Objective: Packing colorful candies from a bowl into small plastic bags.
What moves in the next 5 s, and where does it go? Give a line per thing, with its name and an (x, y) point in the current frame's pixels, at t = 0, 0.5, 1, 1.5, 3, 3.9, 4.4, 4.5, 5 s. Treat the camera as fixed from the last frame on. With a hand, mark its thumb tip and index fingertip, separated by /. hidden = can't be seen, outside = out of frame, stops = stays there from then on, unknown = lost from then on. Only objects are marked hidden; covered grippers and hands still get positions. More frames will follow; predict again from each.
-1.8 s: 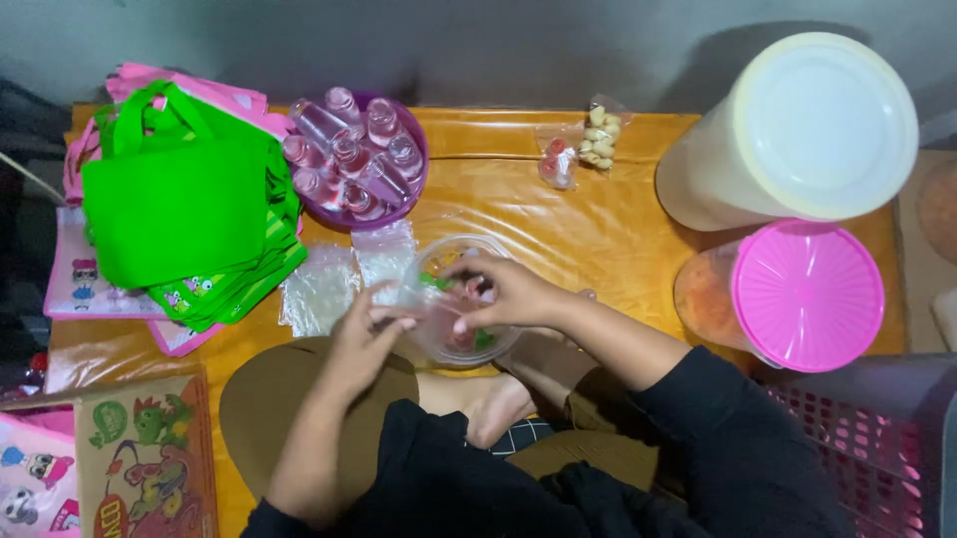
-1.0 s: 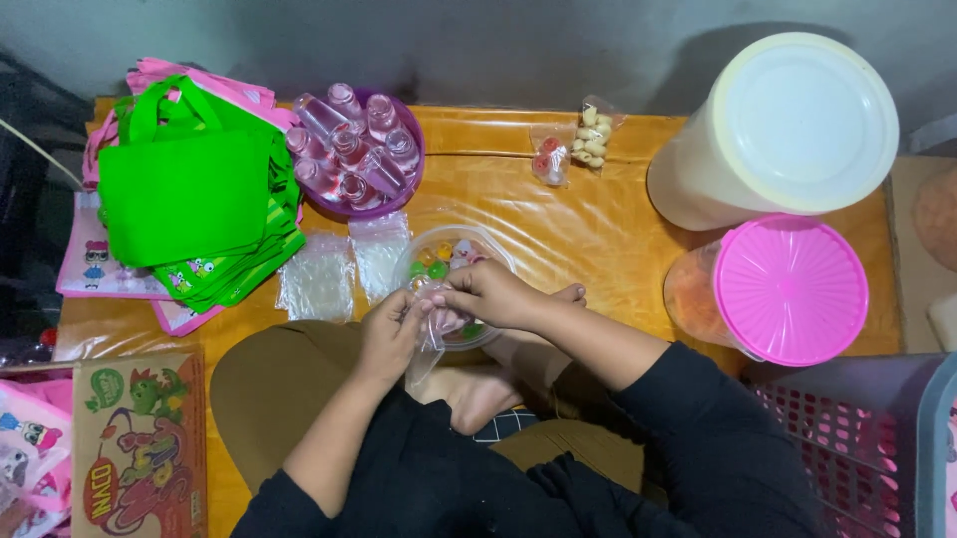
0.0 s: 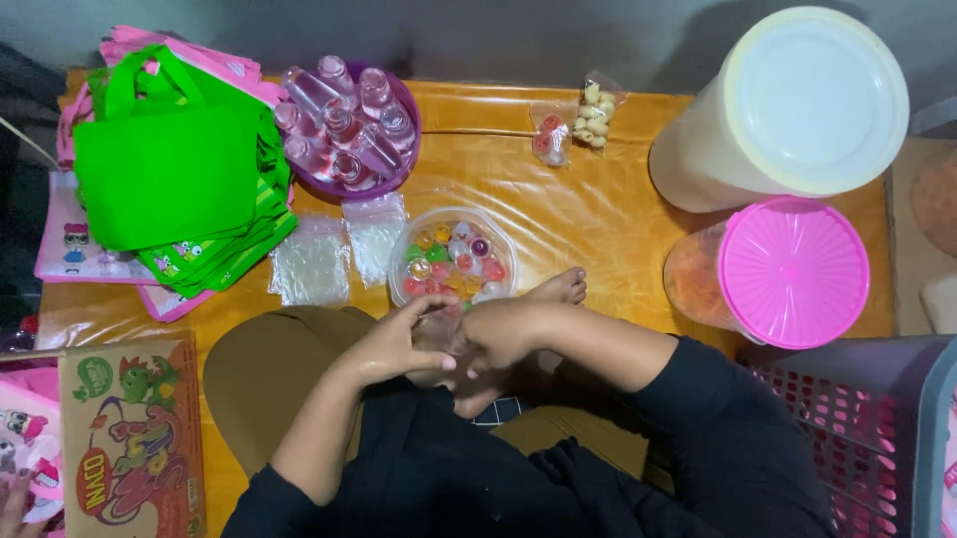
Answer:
small clear plastic bag: (441, 338) (343, 275) (384, 276) (387, 280) (386, 276) (388, 273) (389, 268) (386, 266) (386, 276)
green jelly cup candy: hidden hidden hidden hidden (408, 250) (417, 254) (420, 266) (417, 260) (384, 275)
left hand: (458, 369)/(458, 300) (345, 250)/(332, 236) (401, 292)/(385, 246) (405, 290)/(397, 261) (404, 289)/(390, 258) (403, 287)/(387, 254) (406, 287)/(387, 250) (405, 286)/(384, 248) (416, 281)/(375, 255)
right hand: (475, 375)/(470, 363) (475, 226)/(462, 211) (441, 298)/(440, 272) (438, 235)/(427, 223) (412, 294)/(416, 273) (417, 270)/(415, 245) (422, 275)/(414, 263) (418, 268)/(417, 256) (388, 282)/(391, 272)

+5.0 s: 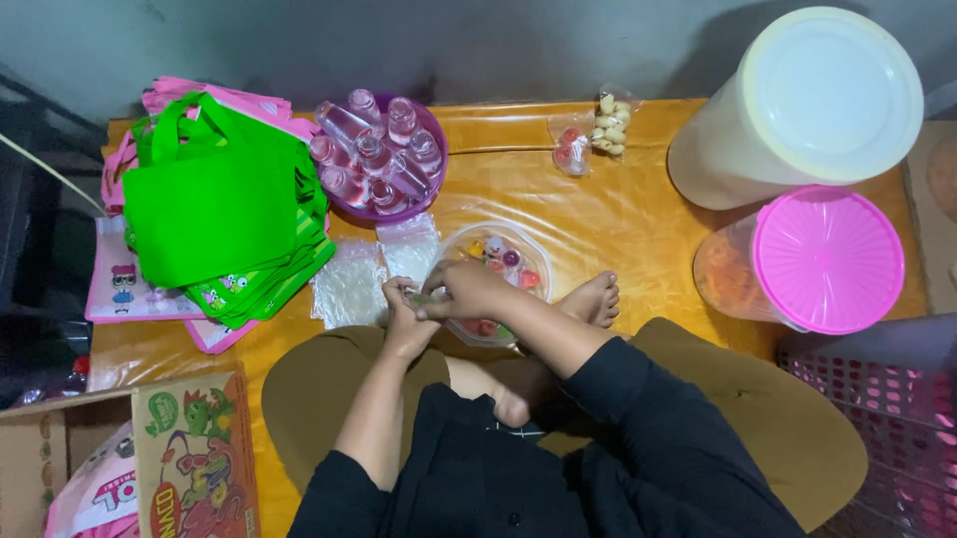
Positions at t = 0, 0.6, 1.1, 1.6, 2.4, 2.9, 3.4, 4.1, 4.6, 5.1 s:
small clear plastic bag: (423, 303) (429, 301) (428, 298) (433, 302) (429, 303) (431, 304) (511, 182) (578, 121) stops
green jelly cup candy: (420, 302) (426, 299) (428, 294) (439, 295) (436, 298) (435, 299) (513, 174) (592, 119) stops
left hand: (450, 306)/(410, 283) (417, 287)/(413, 284) (406, 283)/(407, 283) (419, 289)/(420, 284) (417, 289)/(419, 287) (410, 290)/(414, 291) (379, 279)/(372, 274) (397, 276)/(398, 274) (390, 268)/(392, 265) (403, 293)/(387, 270)
right hand: (428, 310)/(429, 300) (437, 292)/(433, 273) (449, 283)/(449, 273) (440, 288)/(442, 281) (437, 290)/(436, 284) (453, 278)/(449, 276) (545, 176)/(541, 167) (516, 194)/(512, 185) (452, 255)/(445, 226) (443, 270)/(447, 277)

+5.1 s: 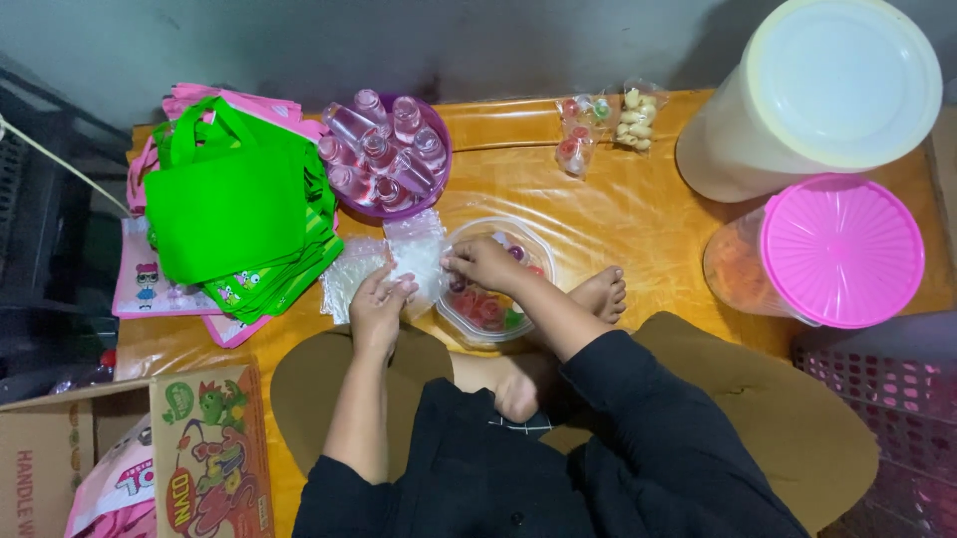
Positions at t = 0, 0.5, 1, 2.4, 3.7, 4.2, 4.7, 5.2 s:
small clear plastic bag: (417, 272) (426, 278) (426, 280) (400, 294) (411, 293) stops
left hand: (405, 287)/(390, 264) (409, 297)/(391, 286) (406, 297)/(394, 287) (424, 306)/(401, 265) (427, 307)/(416, 270) stops
right hand: (445, 264)/(450, 271) (457, 278)/(458, 260) (459, 285)/(454, 276) (518, 310)/(520, 301) (463, 314)/(451, 299) (418, 286)/(419, 263) (477, 302)/(479, 292) (448, 260)/(446, 255)

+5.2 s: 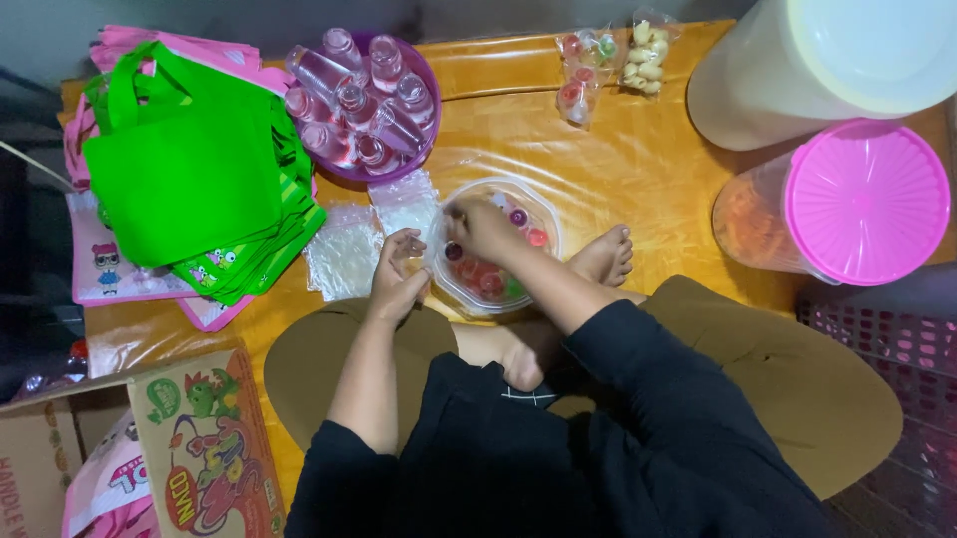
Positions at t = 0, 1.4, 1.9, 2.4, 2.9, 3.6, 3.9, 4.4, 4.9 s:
small clear plastic bag: (417, 260) (415, 267) (426, 257) (419, 250) (421, 261) (478, 200) (581, 25) stops
purple jelly cup candy: (453, 251) (414, 267) (415, 261) (408, 258) (420, 263) (538, 92) (588, 19) stops
left hand: (429, 276)/(418, 235) (444, 282)/(418, 240) (408, 250)/(409, 240) (395, 244)/(392, 241) (409, 251)/(409, 249) (391, 237)/(395, 224) (426, 228)/(411, 214) (423, 249)/(425, 246) (422, 228)/(411, 228)
right hand: (452, 222)/(448, 216) (440, 267)/(448, 259) (446, 244)/(445, 230) (439, 250)/(433, 222) (427, 250)/(431, 242) (491, 181)/(503, 177) (563, 124)/(567, 106) (520, 191)/(517, 186) (496, 201)/(494, 165)

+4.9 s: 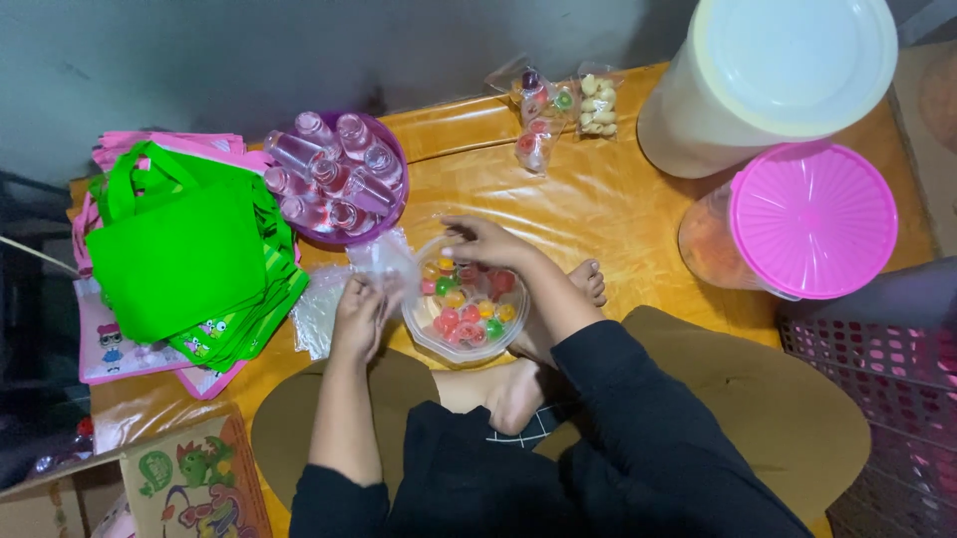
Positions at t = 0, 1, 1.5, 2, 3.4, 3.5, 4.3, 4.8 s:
small clear plastic bag: (384, 278) (394, 294) (398, 300) (402, 356) (386, 326) (389, 327) (395, 335) (393, 336)
purple jelly cup candy: (476, 264) (476, 264) (476, 264) (476, 264) hidden hidden (403, 349) (401, 356)
left hand: (380, 286)/(369, 287) (382, 310)/(372, 309) (375, 309)/(371, 296) (405, 333)/(427, 323) (414, 341)/(391, 291) (415, 338)/(393, 293) (407, 331)/(396, 296) (397, 325)/(396, 294)
right hand: (446, 254)/(445, 221) (429, 278)/(413, 261) (423, 279)/(420, 249) (417, 339)/(409, 337) (392, 311)/(386, 278) (396, 296)/(387, 279) (397, 283)/(391, 276) (440, 310)/(440, 301)

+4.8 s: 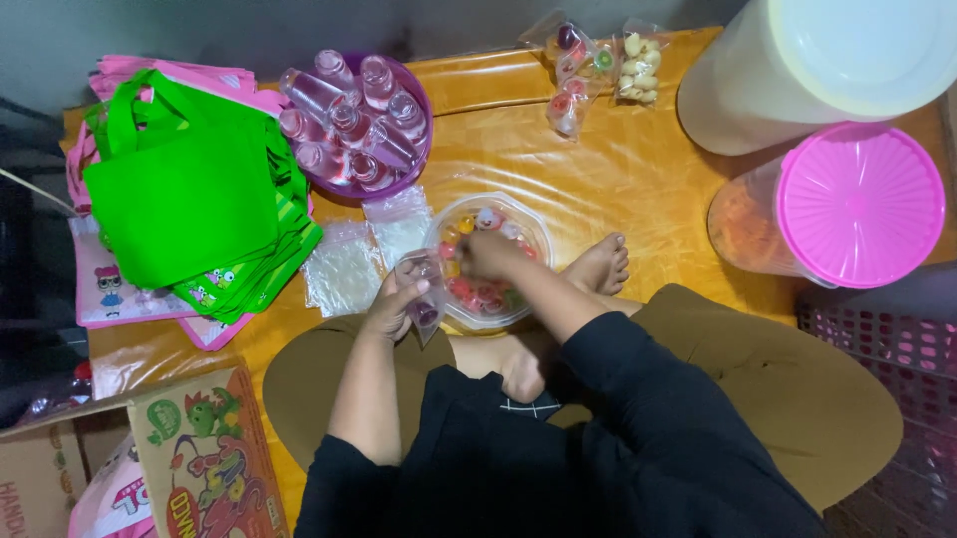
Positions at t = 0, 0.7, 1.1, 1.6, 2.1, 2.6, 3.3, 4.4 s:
small clear plastic bag: (423, 294) (426, 301) (425, 302) (425, 302) (425, 307) (433, 315) (433, 266) (424, 268)
purple jelly cup candy: (426, 315) (429, 326) (425, 326) (423, 326) (425, 329) (431, 336) hidden (421, 271)
red jelly cup candy: hidden hidden hidden (463, 261) (443, 219) (433, 312) hidden hidden
left hand: (429, 283)/(427, 251) (419, 281)/(437, 254) (398, 270)/(412, 268) (395, 275)/(431, 252) (406, 285)/(438, 257) (414, 298)/(443, 270) (420, 266)/(411, 248) (410, 264)/(408, 259)
right hand: (466, 272)/(466, 263) (481, 258)/(468, 222) (485, 248)/(481, 243) (465, 284)/(466, 273) (445, 236)/(442, 202) (442, 292)/(445, 288) (445, 248)/(450, 245) (421, 263)/(427, 259)

